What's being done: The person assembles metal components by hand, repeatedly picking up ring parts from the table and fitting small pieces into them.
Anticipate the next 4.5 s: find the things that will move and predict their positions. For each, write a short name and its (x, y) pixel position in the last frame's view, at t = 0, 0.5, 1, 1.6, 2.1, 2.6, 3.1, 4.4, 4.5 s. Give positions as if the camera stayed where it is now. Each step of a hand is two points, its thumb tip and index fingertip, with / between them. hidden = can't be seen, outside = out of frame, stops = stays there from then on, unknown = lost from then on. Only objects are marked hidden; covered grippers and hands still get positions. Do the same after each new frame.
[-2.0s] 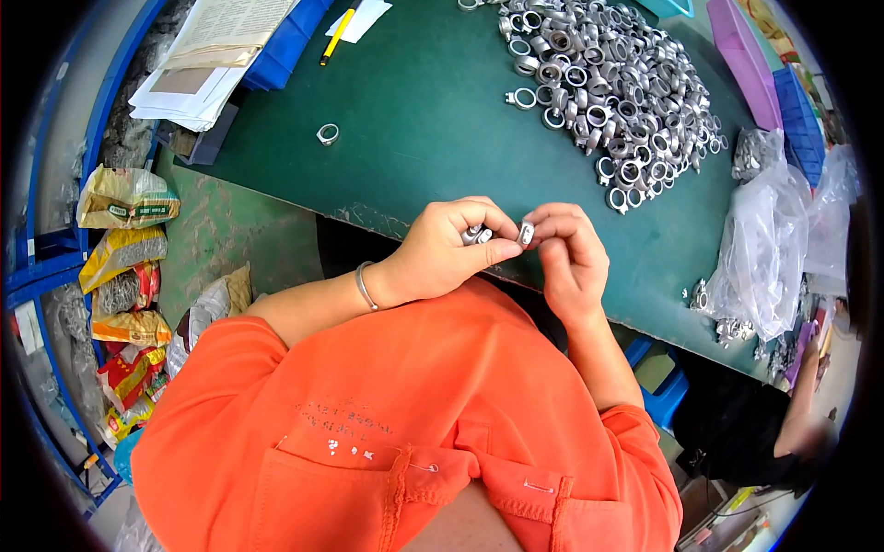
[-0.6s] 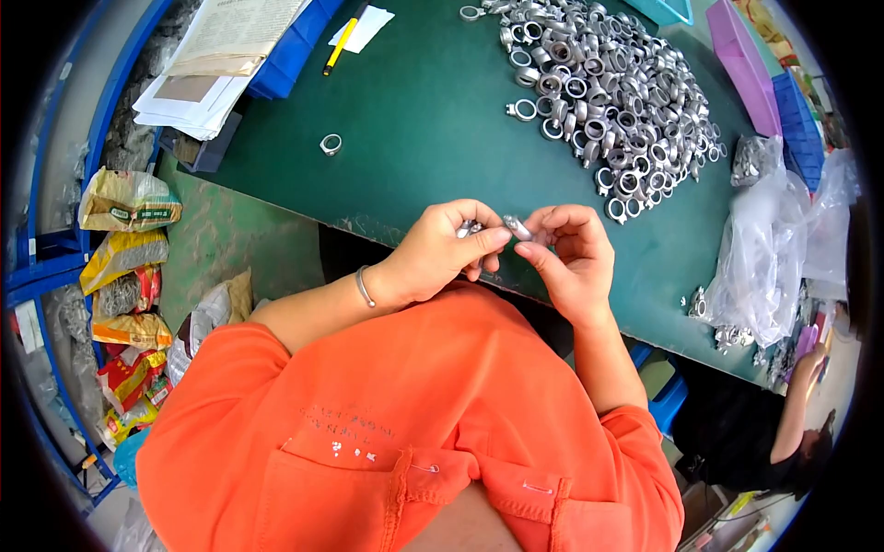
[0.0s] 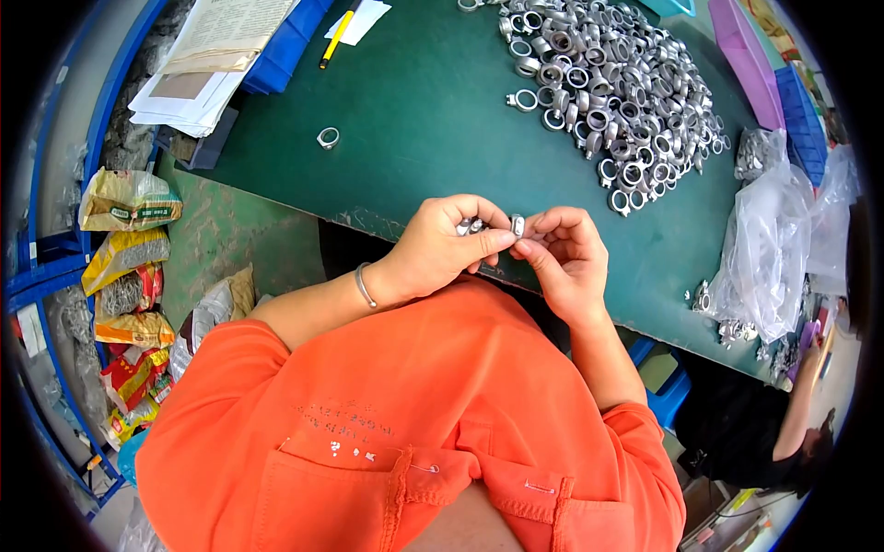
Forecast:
pile of metal rings: (615, 91) (615, 91) (615, 91) (615, 91) (615, 91) (615, 91) (614, 93) (613, 117) (613, 117)
bunch of metal rings: (470, 226) (472, 229) (468, 219) (468, 229) (478, 241) (462, 257) (402, 258) hidden hidden
left hand: (508, 233)/(507, 233) (507, 238)/(507, 238) (502, 220)/(507, 223) (507, 233)/(506, 231) (510, 244)/(513, 238) (469, 222)/(486, 231) (407, 241)/(420, 242) (547, 273)/(550, 268) (554, 271)/(555, 269)
right hand: (523, 243)/(535, 223) (529, 229)/(518, 214) (527, 242)/(539, 219) (521, 246)/(527, 233) (538, 227)/(524, 210) (634, 160)/(653, 128) (634, 123)/(654, 102) (582, 261)/(585, 242) (570, 261)/(572, 241)

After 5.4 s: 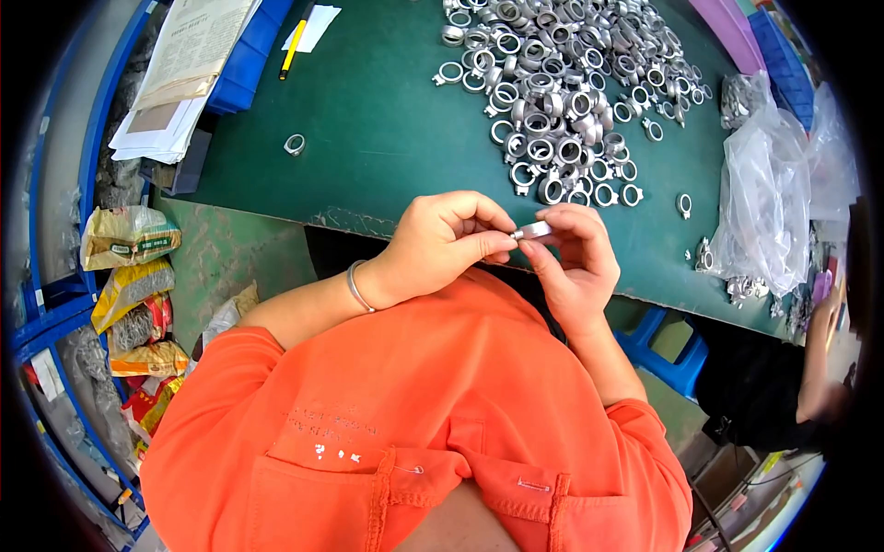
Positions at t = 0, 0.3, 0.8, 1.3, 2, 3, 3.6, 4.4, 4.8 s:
silver metal ring: (532, 230) (478, 236) (472, 218) (473, 221) (458, 212) hidden hidden hidden hidden
silver metal ring: hidden hidden (518, 219) (520, 226) (512, 222) (471, 244) hidden hidden hidden
silver metal ring: hidden hidden hidden hidden hidden (561, 168) (515, 211) hidden hidden
silver metal ring: hidden hidden hidden hidden hidden hidden hidden (520, 176) (503, 202)
bunch of metal rings: hidden hidden hidden hidden hidden hidden (457, 224) (461, 242) (457, 209)
left hand: (505, 239)/(509, 228) (495, 215)/(509, 226) (506, 229)/(506, 229) (501, 232)/(509, 219) (488, 222)/(496, 211) (490, 207)/(495, 219) (500, 225)/(506, 221) (486, 209)/(489, 219) (489, 212)/(494, 214)
right hand: (527, 243)/(551, 216) (533, 230)/(552, 215) (518, 240)/(523, 231) (522, 235)/(536, 216) (516, 235)/(522, 223) (566, 161)/(574, 149) (528, 225)/(529, 219) (542, 167)/(540, 154) (504, 223)/(507, 211)

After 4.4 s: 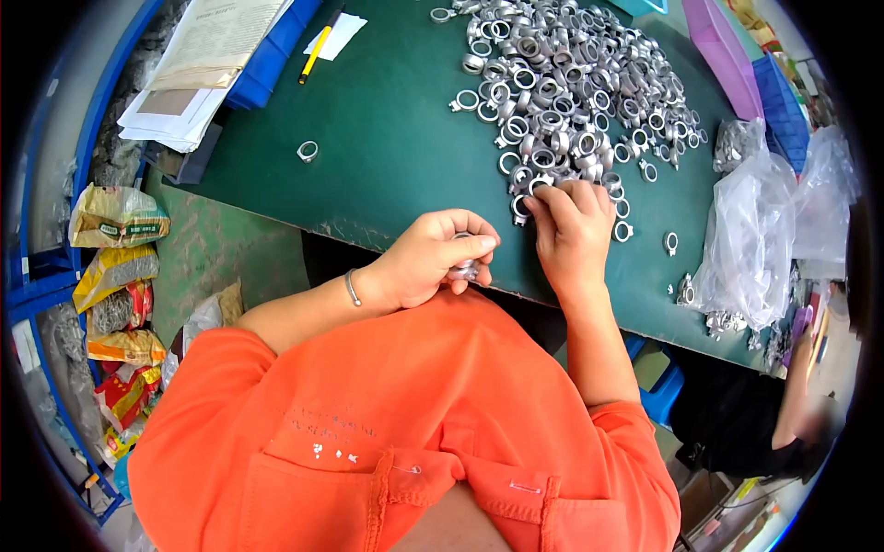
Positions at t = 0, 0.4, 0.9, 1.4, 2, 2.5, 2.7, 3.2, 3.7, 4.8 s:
silver metal ring: (524, 207) (508, 231) (510, 243) hidden hidden hidden hidden hidden hidden hidden
silver metal ring: hidden hidden hidden (521, 182) (505, 229) (510, 235) (497, 258) hidden hidden hidden
bunch of metal rings: (464, 265) (465, 234) (465, 251) (462, 260) (454, 240) (454, 241) (452, 259) (426, 284) hidden hidden
silver metal ring: hidden hidden hidden hidden (520, 207) (520, 207) (520, 207) (518, 226) (513, 285) (474, 318)
left hand: (491, 236)/(492, 246) (495, 240)/(499, 242) (497, 262)/(503, 249) (481, 232)/(484, 240) (490, 243)/(493, 237) (489, 247)/(492, 245) (486, 271)/(488, 267) (435, 262)/(444, 266) (489, 324)/(492, 323) (466, 265)/(491, 286)
right hand: (545, 201)/(544, 189) (506, 251)/(511, 240) (518, 242)/(511, 225) (515, 188)/(521, 182) (501, 248)/(504, 236) (507, 254)/(534, 242) (503, 273)/(515, 269) (516, 238)/(525, 223) (507, 293)/(520, 275) (477, 333)/(485, 326)

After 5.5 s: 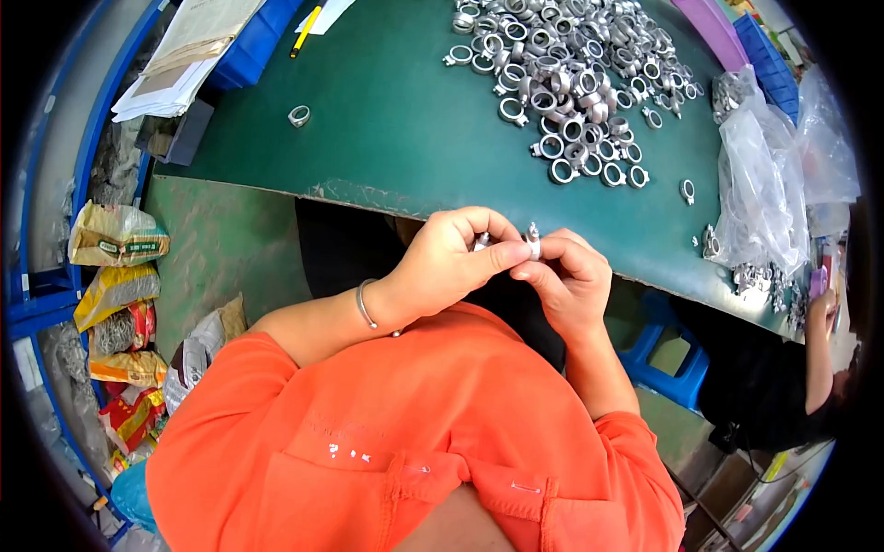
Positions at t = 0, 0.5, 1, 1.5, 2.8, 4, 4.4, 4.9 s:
silver metal ring: (562, 170) (562, 170) (558, 184) (517, 236) hidden hidden hidden hidden
silver metal ring: (550, 146) (550, 146) (550, 146) (550, 146) (519, 214) hidden hidden hidden
bunch of metal rings: hidden hidden (476, 234) (467, 237) (461, 219) (455, 288) hidden hidden
silver metal ring: hidden hidden hidden (573, 158) (573, 158) (577, 157) (548, 197) (515, 230)
left hand: (520, 248)/(519, 251) (515, 257)/(515, 252) (500, 232)/(507, 237) (503, 243)/(503, 243) (499, 225)/(499, 227) (470, 263)/(482, 274) (493, 285)/(499, 281) (506, 256)/(509, 243)
right hand: (511, 265)/(527, 252) (519, 272)/(526, 259) (548, 194)/(560, 188) (519, 246)/(517, 242) (512, 226)/(536, 220) (581, 176)/(591, 166) (547, 219)/(574, 200) (541, 226)/(534, 197)

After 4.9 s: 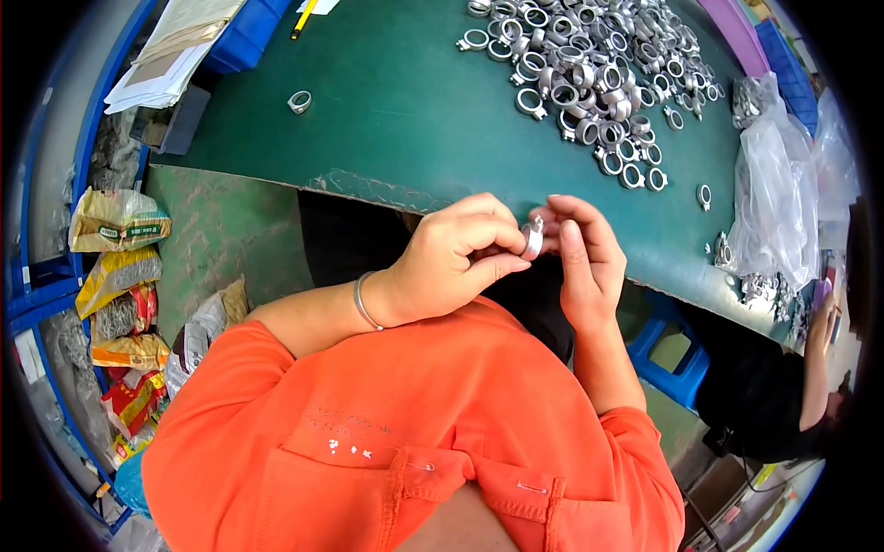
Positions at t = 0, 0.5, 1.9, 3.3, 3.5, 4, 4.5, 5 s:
silver metal ring: (532, 239) (537, 244) (470, 229) hidden hidden hidden hidden hidden
silver metal ring: hidden hidden (537, 214) (500, 252) hidden hidden hidden hidden
silver metal ring: (610, 163) (610, 163) (610, 163) (611, 165) (567, 199) (533, 225) (541, 229) hidden
bunch of metal rings: hidden hidden hidden hidden (483, 223) (483, 233) (480, 246) (452, 237)
left hand: (519, 262)/(524, 249) (514, 254)/(524, 241) (516, 234)/(519, 224) (513, 214)/(524, 227) (517, 227)/(517, 228) (519, 239)/(520, 234) (502, 220)/(514, 215) (453, 207)/(471, 224)
right hand: (557, 231)/(552, 199) (521, 258)/(540, 221) (529, 233)/(540, 197) (617, 181)/(620, 169) (576, 213)/(574, 211) (545, 233)/(535, 233) (550, 247)/(577, 238) (624, 191)/(634, 185)

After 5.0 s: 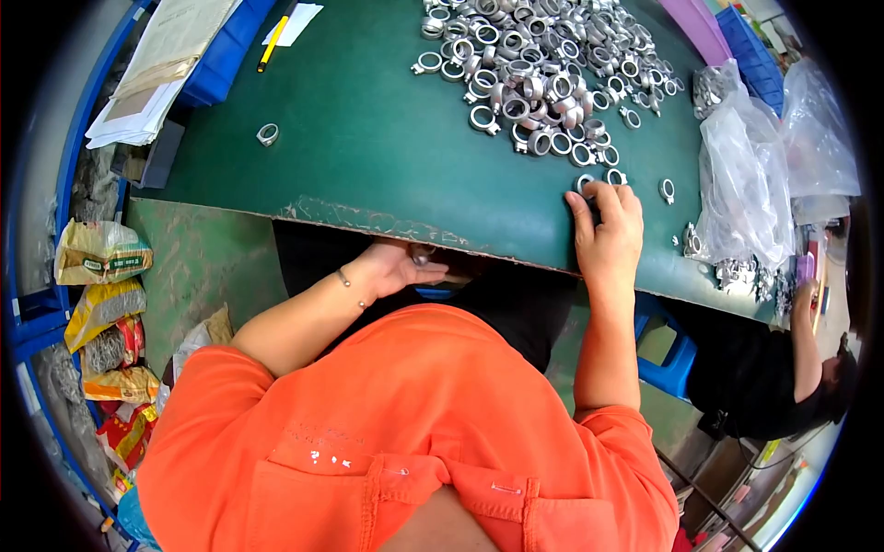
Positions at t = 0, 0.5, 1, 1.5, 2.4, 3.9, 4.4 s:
silver metal ring: (586, 185) (512, 230) (519, 217) (458, 177) (440, 170) (420, 166) (417, 166)
silver metal ring: hidden hidden hidden (538, 143) (509, 179) hidden hidden
left hand: (419, 225)/(439, 240) (487, 254)/(493, 247) (493, 236)/(498, 226) (486, 181)/(485, 193) (490, 194)/(486, 175) (467, 174)/(463, 185) (467, 181)/(467, 178)
right hand: (582, 194)/(590, 188) (514, 256)/(536, 233) (515, 239)/(543, 226) (550, 147)/(554, 139) (503, 196)/(532, 172) (486, 185)/(507, 157) (490, 172)/(482, 151)

